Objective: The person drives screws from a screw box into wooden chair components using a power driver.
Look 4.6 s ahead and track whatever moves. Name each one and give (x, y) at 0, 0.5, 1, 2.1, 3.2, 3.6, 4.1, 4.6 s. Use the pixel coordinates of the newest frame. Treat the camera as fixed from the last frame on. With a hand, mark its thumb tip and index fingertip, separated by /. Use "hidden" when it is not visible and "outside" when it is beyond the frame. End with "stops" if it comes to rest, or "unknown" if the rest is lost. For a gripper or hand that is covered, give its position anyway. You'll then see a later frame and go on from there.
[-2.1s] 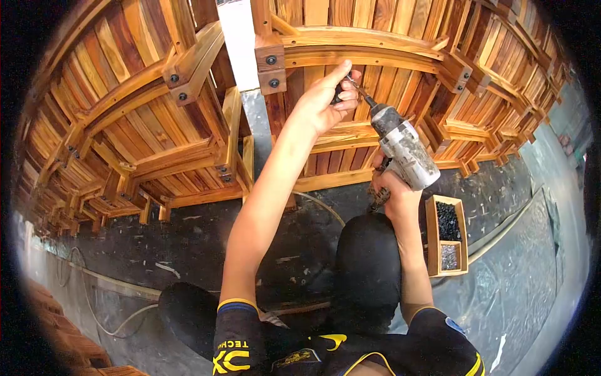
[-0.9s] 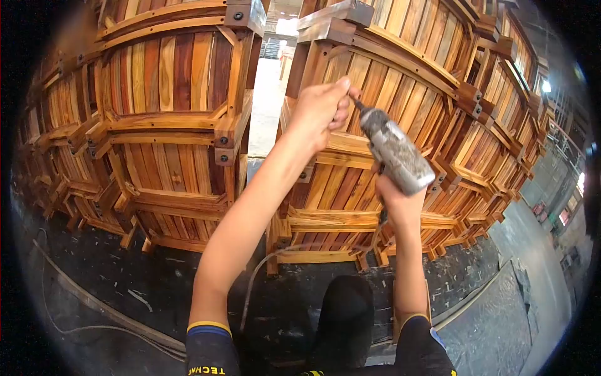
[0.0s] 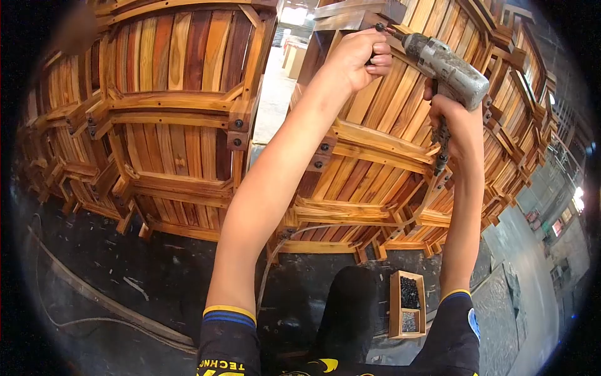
silver pneumatic power driver: (449, 71) (448, 71) (451, 63) (441, 38) (437, 35) (436, 38) (400, 229) (397, 223)
handful of black plastic foot caps: (370, 61) (367, 64) hidden hidden (352, 263) (344, 270) (341, 278) (354, 265)
left hand: (387, 37)/(387, 38) (385, 36)/(389, 37) (311, 89)/(321, 81) (314, 92)/(323, 88) (356, 256)/(358, 258) (344, 254)/(351, 261) (341, 273)/(347, 270) (360, 257)/(361, 256)
right hand: (436, 102)/(432, 84) (433, 99)/(431, 82) (439, 97)/(435, 79) (439, 69)/(438, 60) (436, 68)/(435, 58) (438, 72)/(439, 64) (394, 250)/(395, 236) (392, 239)/(395, 229)

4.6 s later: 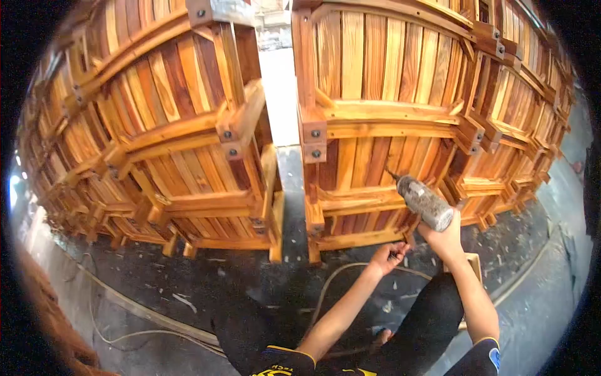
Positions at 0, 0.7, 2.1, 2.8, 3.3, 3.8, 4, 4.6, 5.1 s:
silver pneumatic power driver: (424, 202) (404, 213) outside outside outside outside outside outside outside
handful of black plastic foot caps: (393, 255) (385, 258) (361, 271) (266, 266) (265, 262) (270, 257) (269, 256) (269, 269) (269, 266)
left hand: (399, 246)/(402, 244) (388, 251)/(392, 248) (365, 253)/(372, 258) (269, 250)/(280, 252) (270, 248)/(277, 251) (275, 242)/(281, 246) (273, 241)/(280, 246) (274, 252)/(282, 257) (272, 250)/(280, 253)
right hand: (420, 222)/(423, 209) (409, 228)/(412, 216) (378, 29)/(393, 23) (343, 28)/(355, 19) (356, 20)/(365, 18) (357, 11)/(363, 6) (354, 7)/(362, 4) (358, 4)/outside (361, 6)/outside

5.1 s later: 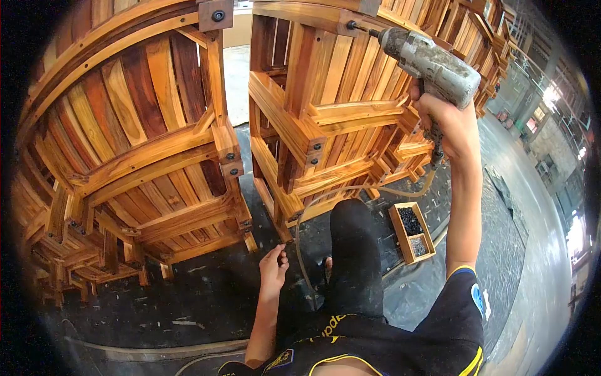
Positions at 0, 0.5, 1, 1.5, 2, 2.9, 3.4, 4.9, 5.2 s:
silver pneumatic power driver: (434, 66) (435, 63) (432, 63) (430, 67) (398, 197) (395, 214) (391, 208) (412, 221) (406, 229)
handful of black plastic foot caps: (280, 260) (279, 263) (277, 263) (279, 261) (319, 166) (339, 174) (279, 291) (304, 263) (314, 224)
left hand: (278, 246)/(284, 246) (276, 249)/(284, 249) (273, 249)/(282, 249) (275, 244)/(283, 248) (312, 139)/(327, 148) (345, 143)/(359, 154) (273, 279)/(280, 277) (305, 245)/(307, 250) (314, 200)/(323, 208)
right hand: (421, 100)/(418, 87) (423, 99)/(420, 84) (417, 96)/(416, 82) (416, 99)/(414, 84) (385, 221)/(387, 201) (378, 227)/(380, 220) (375, 225)/(376, 213) (395, 237)/(397, 223) (393, 241)/(393, 232)

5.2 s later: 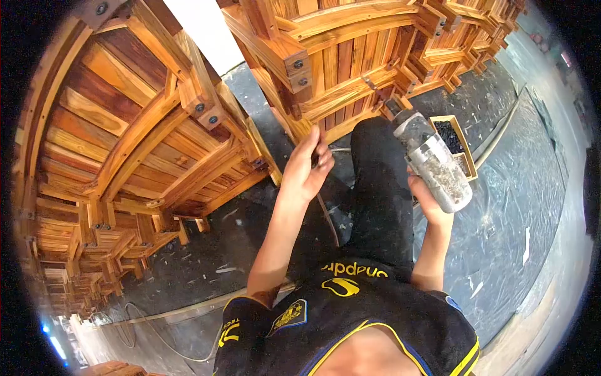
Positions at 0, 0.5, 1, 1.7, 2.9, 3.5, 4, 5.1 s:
silver pneumatic power driver: (432, 160) (417, 177) (405, 170) (413, 125) outside outside hidden hidden
handful of black plastic foot caps: (316, 158) (323, 122) (319, 122) (290, 79) outside hidden hidden hidden
black foot cap with screw: hidden (325, 97) (330, 99) (321, 48) outside outside hidden hidden
left hand: (310, 129)/(324, 136) (314, 82)/(334, 99) (328, 80)/(337, 97) (297, 17)/(311, 35) unknown
right hand: (417, 175)/(415, 163) (401, 197)/(408, 170) (395, 196)/(402, 172) (403, 158)/(405, 119) outside outside outside unknown

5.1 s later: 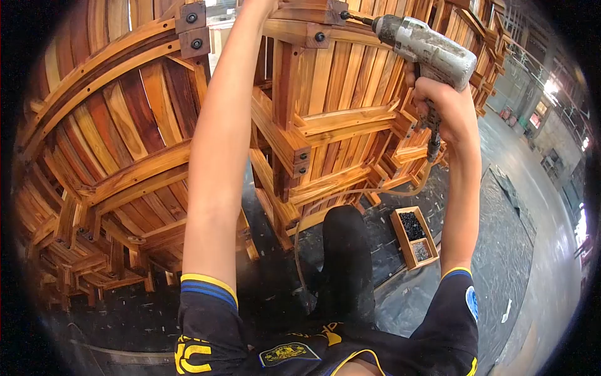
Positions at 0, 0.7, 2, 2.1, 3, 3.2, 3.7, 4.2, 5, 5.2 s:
silver pneumatic power driver: (428, 53) (430, 48) (424, 47) (424, 47) (422, 46) (421, 47) (430, 67) (384, 289) (386, 267) (400, 231)
left hand: outside outside outside outside outside outside outside outside (287, 10)/(279, 20) (210, 79)/(213, 100)
right hand: (419, 90)/(413, 71) (420, 85)/(412, 65) (414, 84)/(408, 66) (414, 84)/(407, 66) (411, 84)/(405, 67) (411, 85)/(405, 68) (417, 98)/(413, 79) (376, 294)/(383, 297) (386, 269)/(389, 274) (405, 237)/(406, 242)

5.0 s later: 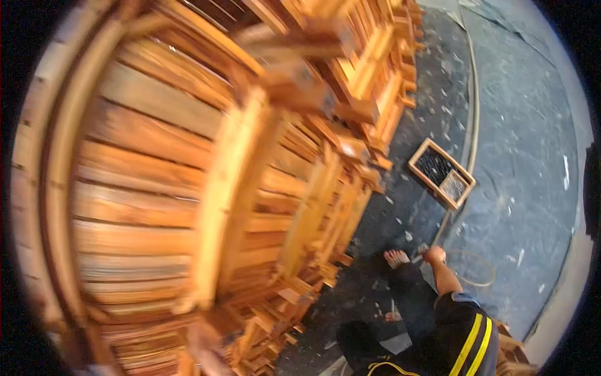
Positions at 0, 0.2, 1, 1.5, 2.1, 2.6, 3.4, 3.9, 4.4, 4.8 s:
silver pneumatic power driver: (424, 251) (411, 255) (522, 240) (524, 216) (487, 160) (467, 32) (430, 2) (432, 11) (441, 14) (443, 37)
handful of black plastic foot caps: hidden hidden outside (426, 349) (339, 288) (213, 67) (196, 10) (276, 175) (226, 126) (210, 95)
left hand: (186, 304)/(189, 295) outside/(253, 367) outside/(449, 362) (424, 341)/(431, 310) (315, 264)/(327, 238) (196, 25)/(223, 20) outside (249, 151)/(265, 141) (204, 87)/(228, 80) (191, 60)/(224, 51)
right hand: (424, 256)/(429, 254) (416, 262)/(420, 258) (521, 251)/(521, 249) (526, 235)/(527, 235) (495, 213)/(480, 184) (506, 117)/(458, 41) (462, 55)/(422, 24) (465, 90)/(418, 34) (487, 97)/(425, 39) (475, 113)/(440, 66)

